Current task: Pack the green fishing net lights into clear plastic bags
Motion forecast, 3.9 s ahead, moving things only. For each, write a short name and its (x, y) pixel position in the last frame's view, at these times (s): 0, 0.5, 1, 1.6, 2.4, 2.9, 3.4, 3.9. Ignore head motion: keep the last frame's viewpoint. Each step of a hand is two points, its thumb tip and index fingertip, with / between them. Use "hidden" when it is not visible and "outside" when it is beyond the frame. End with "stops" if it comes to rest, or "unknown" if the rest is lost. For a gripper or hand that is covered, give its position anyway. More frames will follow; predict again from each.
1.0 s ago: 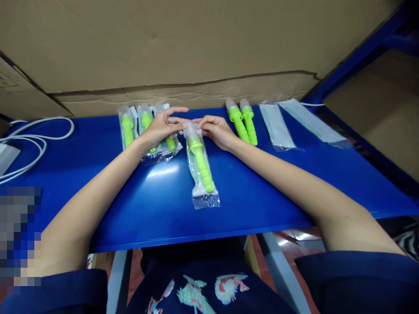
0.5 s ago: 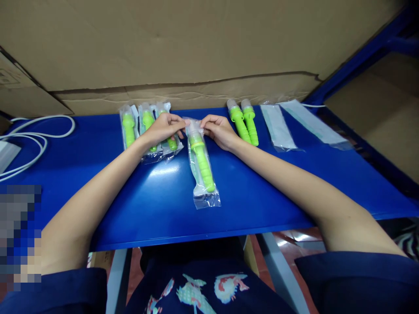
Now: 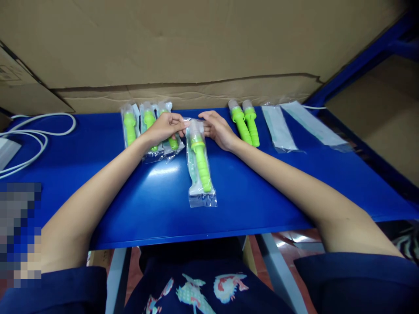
green net light in clear bag: (200, 161) (199, 160) (200, 162) (200, 163) (201, 164) (201, 164) (199, 158) (195, 141)
left hand: (195, 124)/(186, 129) (195, 121)/(189, 127) (200, 124)/(186, 134) (202, 126)/(184, 135) (201, 126)/(184, 135) (200, 126)/(184, 135) (191, 120)/(184, 131) (180, 110)/(178, 115)
right hand: (199, 114)/(202, 118) (197, 121)/(196, 131) (197, 122)/(197, 134) (194, 124)/(197, 135) (192, 123)/(198, 137) (196, 124)/(198, 137) (199, 107)/(201, 130) (190, 125)/(194, 126)

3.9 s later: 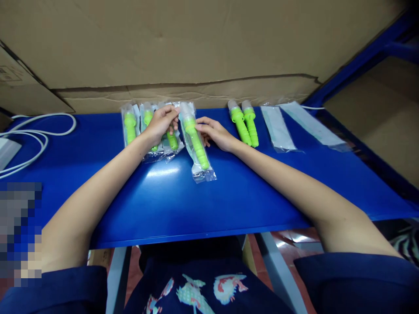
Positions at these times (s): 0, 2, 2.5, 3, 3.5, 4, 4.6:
green net light in clear bag: (195, 141) (188, 134) stops
clear plastic bag with paper insert: (278, 128) (279, 130) (278, 128) (277, 125) (239, 134) (209, 116) (186, 119)
left hand: (180, 110)/(178, 115) (180, 119)/(184, 115) (180, 120)/(185, 116) (181, 120)/(186, 117) (181, 118)/(187, 118) (181, 116)/(187, 118) (189, 109)/(191, 116)
right hand: (190, 125)/(194, 126) (260, 116)/(281, 109) unknown

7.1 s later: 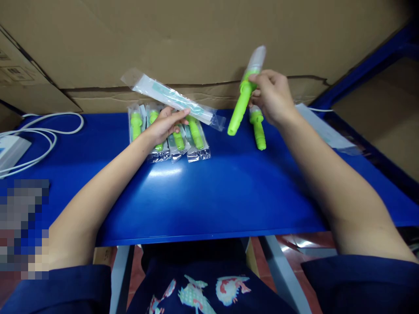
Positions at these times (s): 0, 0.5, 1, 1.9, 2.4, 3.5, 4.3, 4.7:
green fishing net light: (247, 90) (251, 77) (228, 89) (211, 99) (199, 106) (187, 106) (180, 109) (182, 109)
left hand: (190, 110)/(185, 108) (189, 107)/(185, 107) (183, 100)/(188, 104) (177, 96)/(181, 101) (184, 97)/(186, 103) (186, 100)/(188, 107) (200, 118)/(192, 122) (199, 129)/(192, 124)
right hand: (247, 80)/(253, 82) (254, 66)/(266, 67) (227, 96)/(245, 78) (231, 94)/(227, 91) (215, 109)/(219, 102) (210, 123)/(213, 104) (204, 130)/(204, 112) (202, 140)/(204, 125)

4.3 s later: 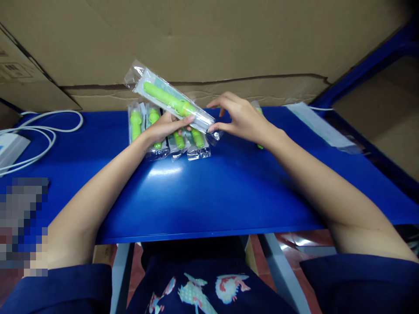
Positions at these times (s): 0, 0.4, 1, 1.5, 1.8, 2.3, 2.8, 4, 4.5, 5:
left hand: (200, 116)/(192, 120) (199, 128)/(192, 123) (197, 126)/(192, 126) (198, 126)/(192, 128) (199, 127)/(193, 128) (197, 121)/(191, 126) (195, 116)/(190, 122) (201, 137)/(196, 126) (198, 148)/(198, 129) (197, 143)/(198, 122)
right hand: (204, 129)/(204, 110) (202, 138)/(204, 124) (209, 144)/(207, 135) (219, 137)/(225, 140) (212, 129)/(222, 137) (212, 124)/(209, 125) (206, 139)/(204, 127) (197, 145)/(201, 142) (197, 141)/(202, 132) (197, 141)/(202, 121)

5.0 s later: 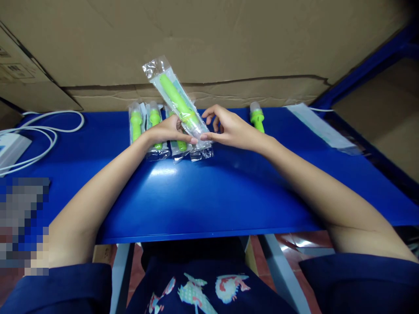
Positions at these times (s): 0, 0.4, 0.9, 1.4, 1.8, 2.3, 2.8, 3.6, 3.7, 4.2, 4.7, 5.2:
left hand: (197, 144)/(198, 123) (197, 143)/(197, 123) (196, 146)/(200, 128) (197, 147)/(200, 128) (198, 147)/(200, 129) (197, 147)/(199, 127) (197, 146)/(199, 127) (197, 151)/(202, 136) (197, 150)/(202, 136) (198, 145)/(202, 130) (195, 146)/(198, 129) (200, 147)/(199, 136)
right hand: (197, 141)/(203, 121) (203, 141)/(214, 145) (200, 143)/(214, 140) (199, 144)/(211, 142) (196, 143)/(212, 144) (199, 143)/(213, 147) (201, 142)/(217, 145) (198, 143)/(216, 148) (198, 143)/(216, 148) (198, 142)/(213, 148) (197, 146)/(216, 149) (198, 143)/(217, 147)

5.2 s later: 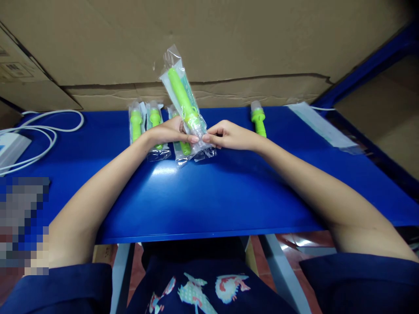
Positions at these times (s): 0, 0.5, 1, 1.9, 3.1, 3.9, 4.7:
clear plastic bag with paper insert: (183, 99) (184, 105) (201, 82) (216, 125) (253, 83) (234, 140) (224, 140)
green fishing net light: (187, 106) (188, 110) (205, 92) (216, 127) (250, 86) (233, 136) (222, 137)
left hand: (200, 146)/(200, 135) (205, 146)/(202, 133) (207, 144)/(208, 131) (203, 138)/(207, 132) stops
right hand: (198, 142)/(218, 147) (197, 136)/(195, 138) (207, 128)/(214, 123) (212, 142)/(216, 136) (262, 77)/(298, 46) (223, 103)/(223, 105) (213, 129)/(219, 105)

